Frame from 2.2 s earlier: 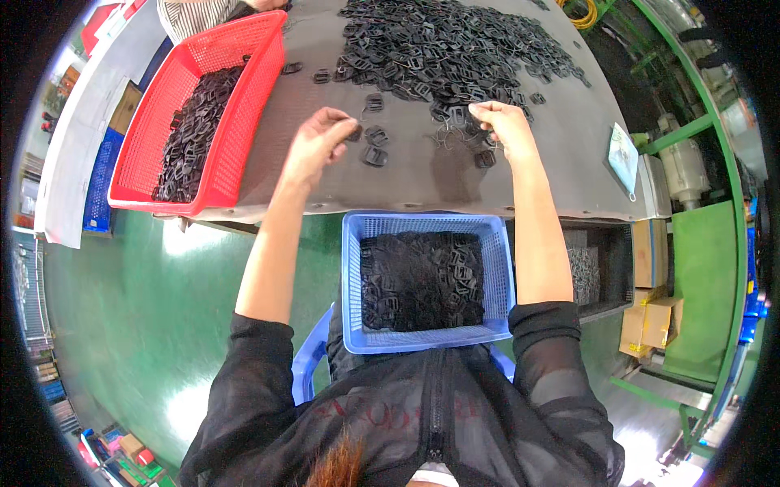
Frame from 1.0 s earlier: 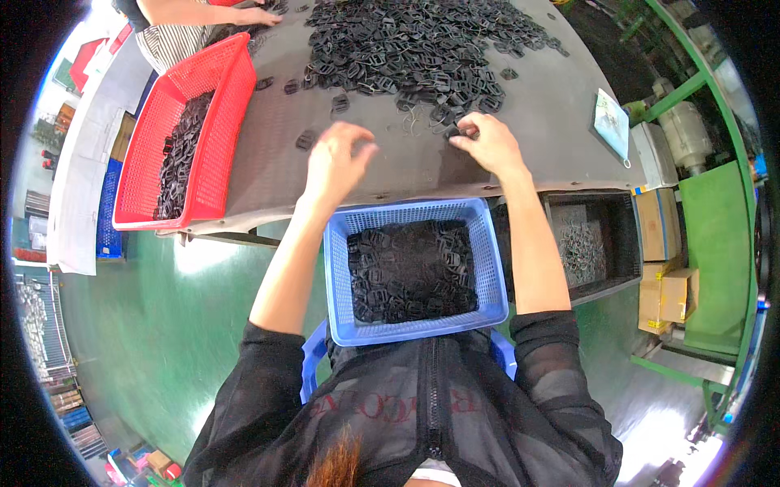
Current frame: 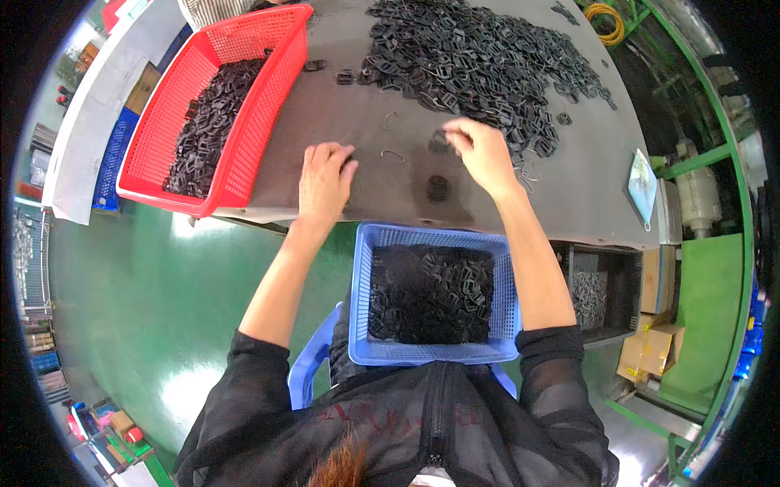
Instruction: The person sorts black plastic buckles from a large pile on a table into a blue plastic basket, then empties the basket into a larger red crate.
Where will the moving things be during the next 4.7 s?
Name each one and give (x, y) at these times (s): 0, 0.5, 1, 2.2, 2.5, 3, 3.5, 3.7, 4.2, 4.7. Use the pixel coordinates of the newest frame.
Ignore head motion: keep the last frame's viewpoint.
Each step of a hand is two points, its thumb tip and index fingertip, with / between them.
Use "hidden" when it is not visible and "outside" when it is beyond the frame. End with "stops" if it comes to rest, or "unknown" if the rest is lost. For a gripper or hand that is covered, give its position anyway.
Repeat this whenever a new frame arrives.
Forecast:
black plastic buckle: hidden hidden hidden hidden hidden (470, 171) (495, 167) hidden hidden hidden
left hand: (358, 166)/(355, 150) (415, 136)/(413, 113) (392, 124)/(392, 108) (426, 165)/(423, 156) (424, 129)/(417, 113) (435, 191)/(433, 179) (428, 148)/(422, 139) (426, 171)/(423, 155) (455, 180)/(458, 155) (399, 145)/(405, 133)
right hand: (446, 135)/(445, 130) (493, 140)/(506, 128) (448, 135)/(453, 117) (459, 198)/(468, 190) (454, 169)/(463, 159) (479, 180)/(480, 175) (485, 186)/(494, 175) (496, 212)/(500, 199) (468, 163)/(468, 138) (465, 173)/(466, 149)

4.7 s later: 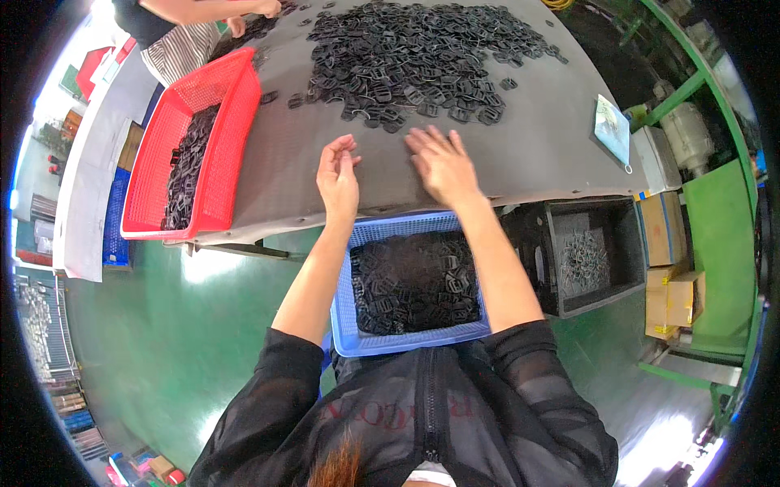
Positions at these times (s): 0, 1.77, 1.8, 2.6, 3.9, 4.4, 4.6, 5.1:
left hand: (347, 149)/(351, 137) (371, 128)/(378, 128) (371, 128)/(378, 128) (377, 133)/(382, 132) (370, 120)/(372, 99) (357, 120)/(361, 112) (371, 135)/(360, 126) (368, 128)/(370, 123)
right hand: (417, 160)/(413, 138) (435, 123)/(452, 120) (437, 121)/(453, 117) (421, 135)/(429, 128) (383, 134)/(389, 106) (420, 121)/(412, 109) (394, 131)/(385, 113) (430, 116)/(427, 107)

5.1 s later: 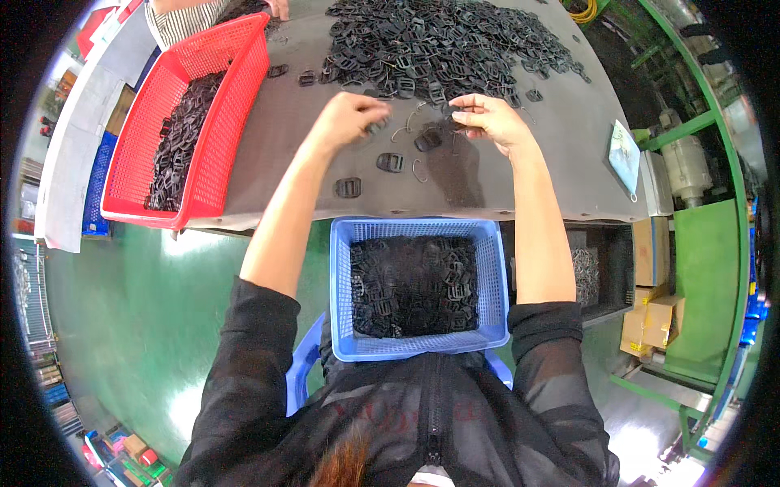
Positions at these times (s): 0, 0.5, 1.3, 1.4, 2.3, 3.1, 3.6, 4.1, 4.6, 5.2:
black plastic buckle: (378, 122) (374, 120) (350, 101) (343, 95) hidden hidden hidden hidden hidden hidden
black plastic buckle: (456, 118) (483, 110) hidden hidden hidden hidden hidden hidden hidden hidden
left hand: (386, 118)/(387, 112) (370, 120)/(370, 113) (343, 99)/(347, 98) (334, 87)/(346, 88) (369, 175)/(352, 153) (374, 175)/(368, 162) (396, 193)/(396, 174) (419, 187)/(391, 133) (455, 158)/(433, 109) (436, 119)/(439, 108)
right hand: (454, 115)/(450, 105) (481, 100)/(474, 100) (445, 192)/(443, 177) (448, 149)/(452, 135) (386, 97)/(394, 91) (418, 111)/(436, 110) (410, 107)/(431, 101) (453, 102)/(462, 91) (474, 164)/(475, 154) (455, 84)/(473, 70)

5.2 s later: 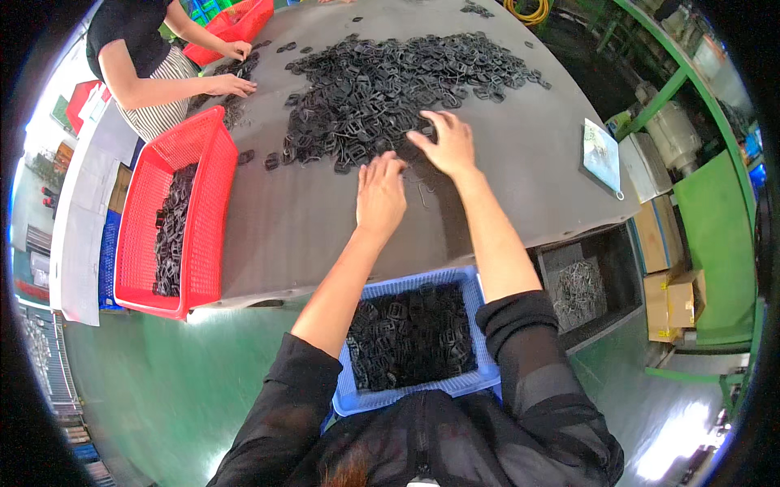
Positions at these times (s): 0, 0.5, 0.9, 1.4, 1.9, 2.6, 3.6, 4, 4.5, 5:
left hand: (400, 177)/(401, 165) (331, 209)/(332, 195) (362, 206)/(353, 192) (313, 177)/(316, 172) (346, 186)/(335, 185) (348, 214)/(333, 213) (361, 219)/(340, 208) (358, 212)/(347, 195) (411, 149)/(406, 136) (397, 146)/(393, 149)
right hand: (415, 136)/(430, 115) (407, 145)/(408, 137) (407, 182)/(405, 161) (430, 148)/(429, 144) (440, 143)/(441, 142) (432, 146)/(434, 147) (394, 272)/(398, 255) (444, 156)/(454, 140) (434, 162)/(441, 155) (459, 154)/(468, 160)

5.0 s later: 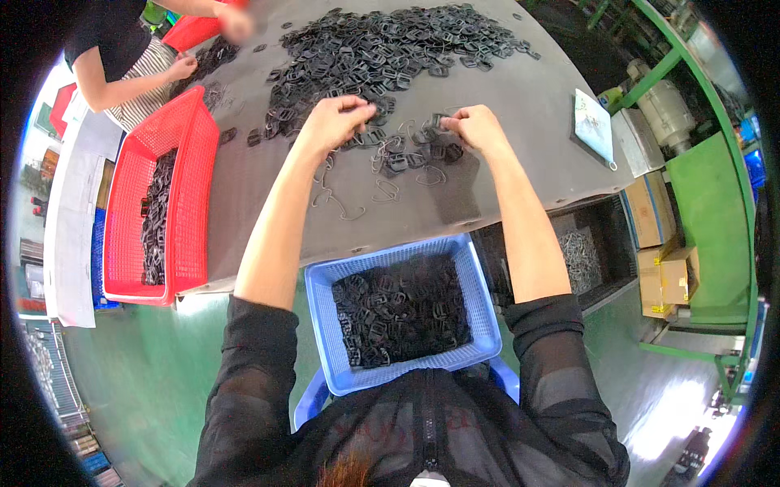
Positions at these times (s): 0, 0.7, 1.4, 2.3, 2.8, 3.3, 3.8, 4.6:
left hand: (376, 116)/(372, 120) (425, 132)/(421, 123) (394, 111)/(392, 105) (374, 136)/(363, 136) (389, 248)/(381, 248) (397, 146)/(396, 142) (398, 152)/(391, 145) (365, 143)/(357, 139)
right hand: (441, 123)/(450, 129) (428, 158)/(440, 149) (447, 135)/(448, 141) (420, 145)/(421, 139) (443, 152)/(453, 140) (456, 133)/(462, 132) (410, 181)/(425, 168) (465, 150)/(473, 146)

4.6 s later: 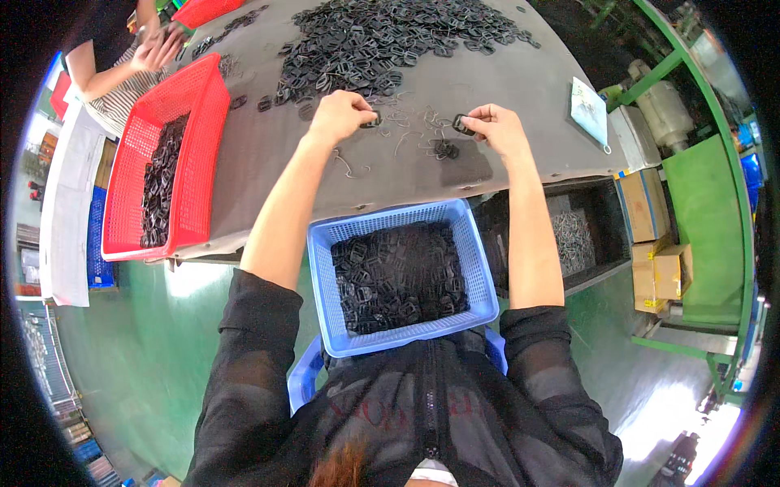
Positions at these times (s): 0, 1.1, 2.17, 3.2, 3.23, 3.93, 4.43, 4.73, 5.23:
blue plastic basket: (401, 278) (401, 278) (401, 278) (401, 278) (401, 278) (401, 278) (407, 273) (252, 70) (182, 57)
black plastic buckle: (446, 149) (472, 120) (469, 122) hidden hidden hidden hidden hidden hidden
left hand: (374, 111)/(366, 108) (405, 165)/(373, 128) (451, 126)/(453, 98) (365, 94)/(363, 96) (369, 106)/(366, 108) (301, 251)/(288, 241) (321, 320)/(308, 265) (163, 152)/(169, 125) (144, 117)/(161, 111)
right hand: (468, 123)/(476, 120) (469, 127)/(470, 128) (481, 125)/(481, 112) (390, 139)/(386, 115) (400, 128)/(397, 107) (528, 246)/(529, 234) (538, 284)/(523, 237) outside (162, 6)/outside

